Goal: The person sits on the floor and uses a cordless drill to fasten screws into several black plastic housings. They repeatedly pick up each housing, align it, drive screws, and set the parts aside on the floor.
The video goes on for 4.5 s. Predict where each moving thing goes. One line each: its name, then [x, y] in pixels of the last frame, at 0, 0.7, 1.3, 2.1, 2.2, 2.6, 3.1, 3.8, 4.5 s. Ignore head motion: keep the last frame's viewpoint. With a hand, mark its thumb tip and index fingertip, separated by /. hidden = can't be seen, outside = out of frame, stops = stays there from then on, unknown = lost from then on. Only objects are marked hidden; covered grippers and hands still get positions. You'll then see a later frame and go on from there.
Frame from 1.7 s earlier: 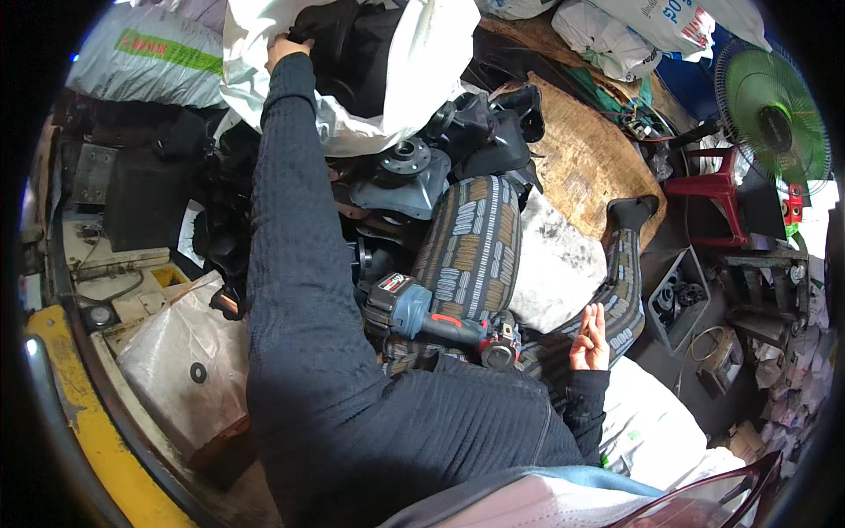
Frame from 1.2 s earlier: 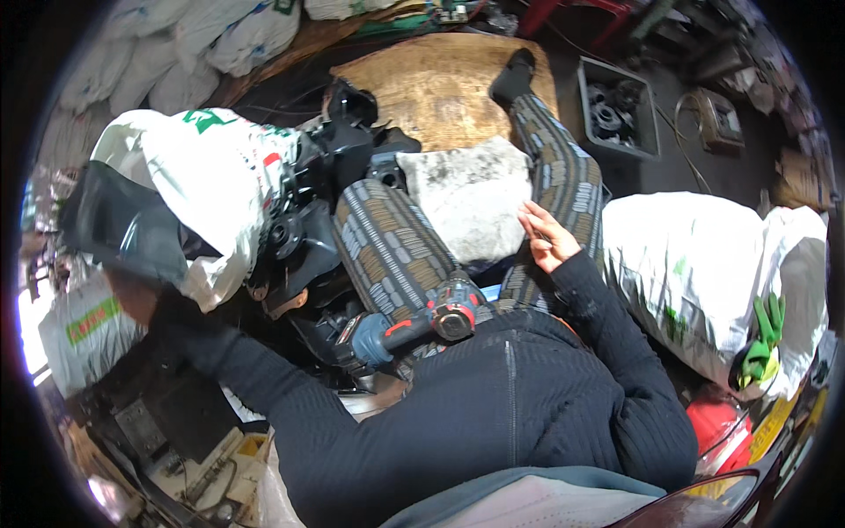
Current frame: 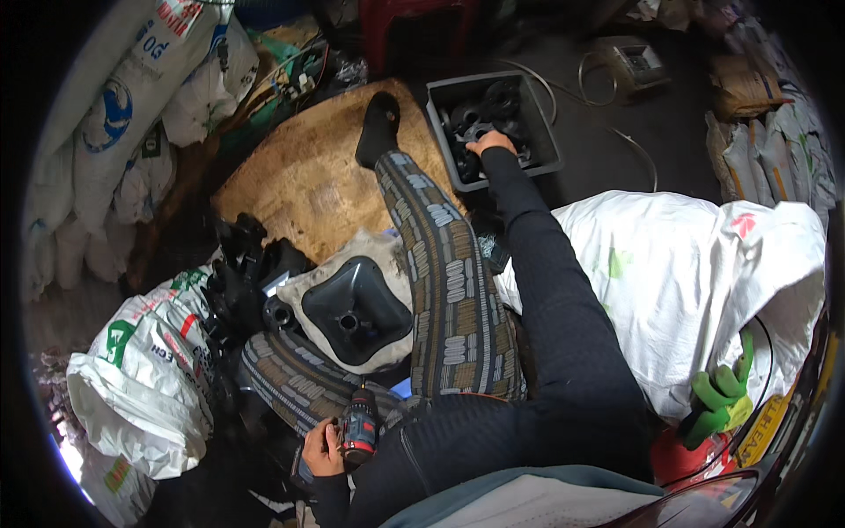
blue and red cordless drill: [358, 425] [367, 425] [317, 430] [323, 432] [324, 432] [332, 439] [281, 393] [270, 362] [263, 359]
black round plastic flange: [478, 133] [342, 313] [344, 316] [344, 316] [344, 316] [344, 316] [349, 308] [337, 319] [336, 316]
handful of silver screws: hidden hidden [405, 333] [394, 365] [394, 365] [394, 367] hidden hidden hidden
left hand: [326, 429]/[328, 423] [362, 460]/[345, 426] [332, 467]/[297, 422] [346, 462]/[315, 415] [345, 459]/[321, 418] [337, 453]/[321, 417] [307, 415]/[291, 391] [296, 386]/[280, 359] [293, 381]/[276, 353]
right hand: [464, 146]/[481, 143] [375, 322]/[361, 320] [399, 316]/[373, 310] [381, 353]/[360, 336] [379, 354]/[358, 337] [374, 356]/[352, 337] [361, 292]/[367, 294] [349, 306]/[358, 314] [346, 303]/[354, 310]

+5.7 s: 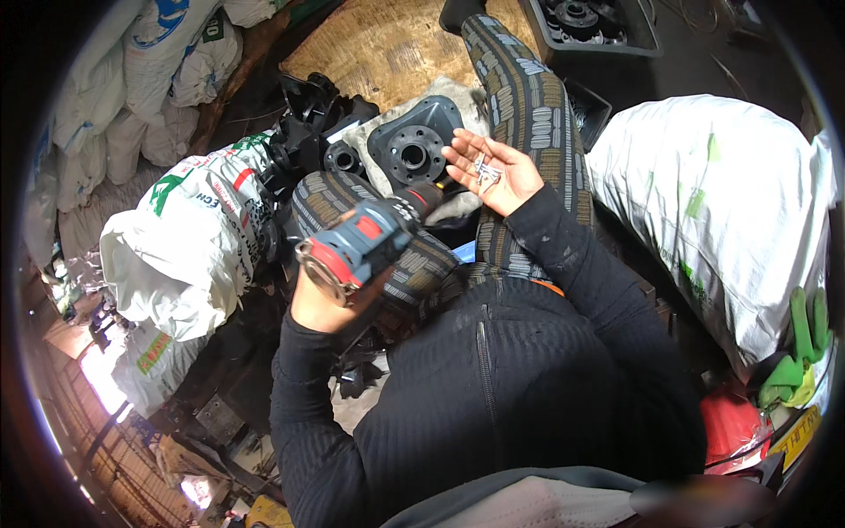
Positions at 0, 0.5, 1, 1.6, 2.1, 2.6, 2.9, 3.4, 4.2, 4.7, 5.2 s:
blue and red cordless drill: [362, 246] [376, 264] [361, 263] [364, 224] [382, 169] [395, 191] [383, 185] [386, 269] [353, 268] [357, 264] [350, 232]
handful of silver screws: [486, 172] [483, 180] [471, 203] hidden hidden hidden hidden [474, 174] [460, 203] [465, 211] hidden
left hand: [385, 264]/[389, 236] [398, 282]/[399, 256] [376, 280]/[379, 256] [371, 253]/[370, 208] [361, 197]/[370, 168] [386, 213]/[393, 171] [387, 222]/[380, 193] [404, 287]/[398, 260] [371, 285]/[369, 263] [366, 285]/[365, 255] [355, 262]/[355, 220]
right hand: [489, 140]/[458, 134] [483, 151]/[453, 144] [453, 176]/[444, 175] [445, 140]/[442, 148] [432, 154]/[436, 167] [429, 157]/[434, 170] [440, 149]/[438, 153] [479, 141]/[452, 136] [440, 175]/[429, 176] [448, 182]/[436, 186] [437, 150]/[437, 155]

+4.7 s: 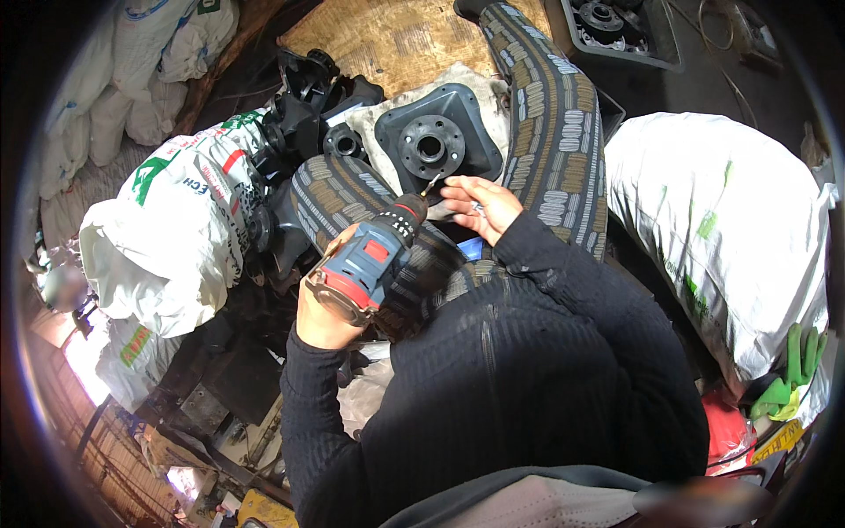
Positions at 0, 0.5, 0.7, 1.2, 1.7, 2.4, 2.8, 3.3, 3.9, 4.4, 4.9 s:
blue and red cordless drill: [368, 261] [353, 243] [356, 251] [362, 245] [382, 259] [393, 270] [390, 271] [344, 191] [363, 208] [371, 182] [424, 294]
black square plastic horn housing: [436, 137] [432, 133] [433, 131] [432, 134] [439, 138] [439, 138] [439, 138] [438, 134] [437, 135] [434, 133] [395, 29]
black round plastic flange: [430, 147] [429, 150] [429, 150] [428, 154] [431, 147] [431, 147] [431, 147] [426, 150] [426, 156] [432, 150] [367, 37]
handful of silver screws: [478, 207] hidden hidden hidden [502, 191] [489, 197] [479, 196] hidden hidden hidden hidden
left hand: [376, 285]/[378, 253] [365, 258]/[367, 213] [369, 249]/[381, 213] [381, 247]/[383, 209] [412, 286]/[418, 262] [416, 296]/[424, 271] [405, 301]/[411, 267] [370, 212]/[371, 178] [382, 199]/[395, 149] [392, 187]/[390, 132] [376, 325]/[376, 275]
right hand: [462, 175]/[448, 179] [453, 142]/[452, 146] [453, 142]/[453, 146] [453, 146]/[451, 151] [498, 171]/[469, 150] [487, 166]/[460, 152] [483, 155]/[453, 154] [449, 143]/[449, 145] [444, 164]/[446, 167] [443, 156]/[445, 158] [372, 24]/[395, 21]

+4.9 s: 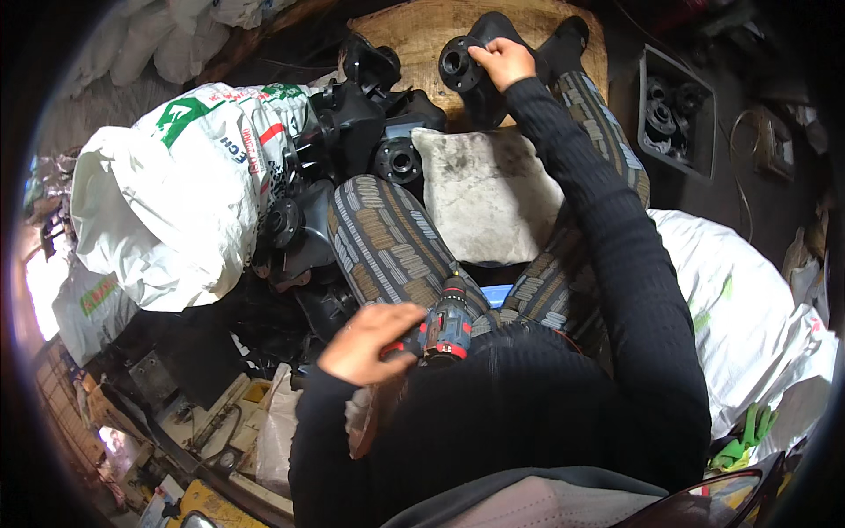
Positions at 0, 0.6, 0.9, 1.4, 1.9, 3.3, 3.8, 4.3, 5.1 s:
blue and red cordless drill: [438, 330] [416, 328] [416, 328] [416, 328] [416, 328] [436, 308] [410, 309] [404, 315] [392, 239]
black square plastic horn housing: [486, 66] [433, 79] [427, 85] stops
black square plastic horn housing: hidden hidden [123, 230] [454, 191] [491, 206] [504, 201] [504, 201] [504, 201] [494, 196]
black round plastic flange: hidden hidden hidden [647, 115] [651, 104] [501, 207] [501, 207] [501, 207] [489, 207]
left hand: [406, 359]/[421, 311] [177, 224]/[172, 217] [162, 222]/[155, 217] [395, 165]/[390, 160] [450, 229]/[443, 208] [461, 337]/[472, 294] [447, 339]/[462, 308] [435, 339]/[451, 303] [428, 270]/[429, 229]
right hand: [468, 51]/[486, 57] [434, 106]/[436, 98] [579, 106]/[576, 98] [642, 116]/[643, 106] [649, 112]/[647, 108] [561, 216]/[514, 207] [535, 243]/[510, 231] [519, 247]/[506, 239] [506, 199]/[504, 204]

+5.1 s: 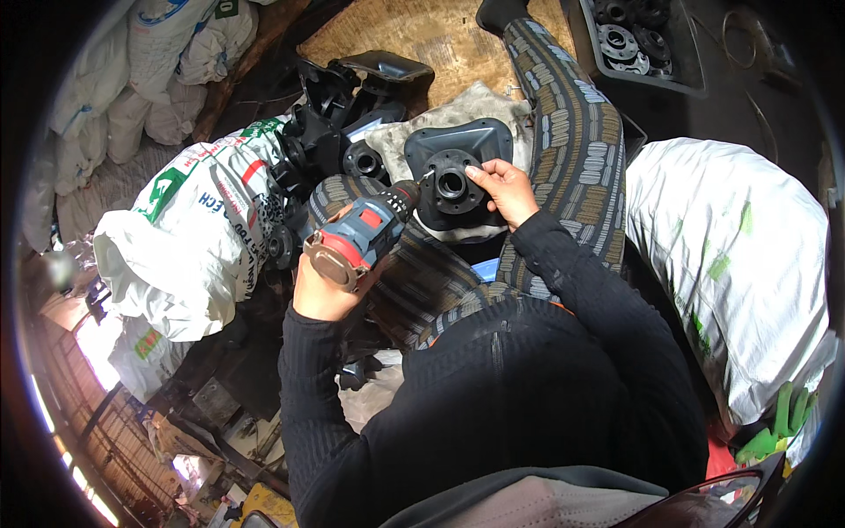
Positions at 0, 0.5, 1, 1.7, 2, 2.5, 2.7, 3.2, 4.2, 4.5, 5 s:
blue and red cordless drill: [357, 236] [361, 209] [339, 182] [352, 195] [357, 195] [375, 209] [370, 198] [407, 298] [444, 305] stops
left hand: [379, 259]/[368, 222] [374, 244]/[367, 205] [358, 219]/[347, 189] [369, 235]/[359, 194] [376, 230]/[368, 191] [378, 226]/[394, 196] [376, 228]/[378, 199] [415, 319]/[406, 284] [472, 213]/[441, 143] [471, 210]/[441, 146] [422, 332]/[426, 285]
right hand: [468, 169]/[473, 174] [470, 171]/[474, 176] [457, 166]/[463, 175] [455, 170]/[464, 179] [460, 167]/[469, 175] [469, 182]/[476, 189] [468, 175]/[476, 184] [450, 151]/[471, 160] [467, 144]/[467, 152] [465, 146]/[474, 158] [527, 155]/[506, 145]

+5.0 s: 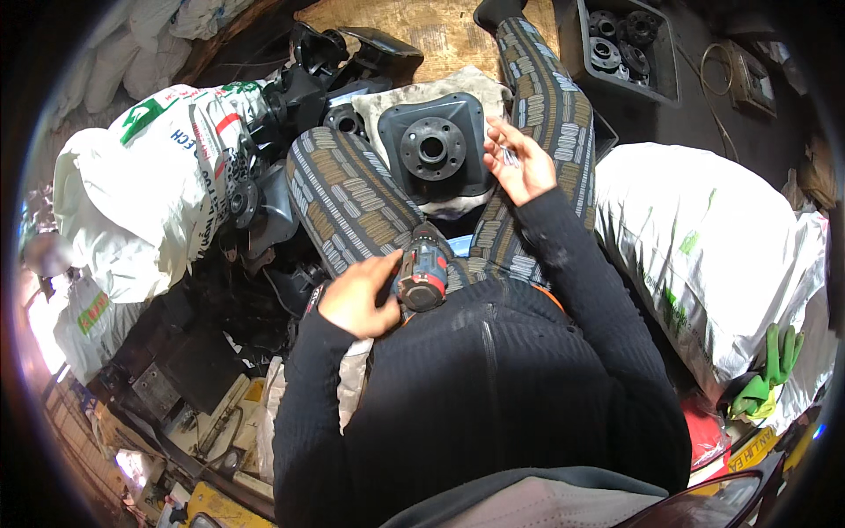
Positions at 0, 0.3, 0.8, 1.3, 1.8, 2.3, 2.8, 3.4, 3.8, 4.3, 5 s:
blue and red cordless drill: [420, 271] [414, 263] [378, 264] [348, 264] [361, 281] [338, 235] [356, 218] [359, 219] [393, 261] [397, 267] [382, 262]
handful of silver screws: [510, 157] [501, 180] [481, 198] [475, 202] [464, 212] hidden hidden hidden [500, 193] [482, 195] [472, 189]
left hand: [392, 301]/[400, 249] [402, 284]/[404, 232] [398, 292]/[394, 230] [376, 284]/[372, 229] [369, 291]/[370, 242] [362, 258]/[352, 211] [367, 239]/[377, 190] [371, 233]/[378, 200] [409, 280]/[420, 241] [409, 282]/[422, 237] [396, 277]/[410, 236]
right hand: [511, 132]/[491, 122] [506, 163]/[481, 134] [488, 164]/[452, 148] [465, 172]/[445, 171] [451, 182]/[438, 186] [468, 151]/[465, 153] [456, 146]/[452, 158] [452, 155]/[449, 165] [497, 181]/[482, 152] [485, 178]/[476, 152] [476, 172]/[459, 152]

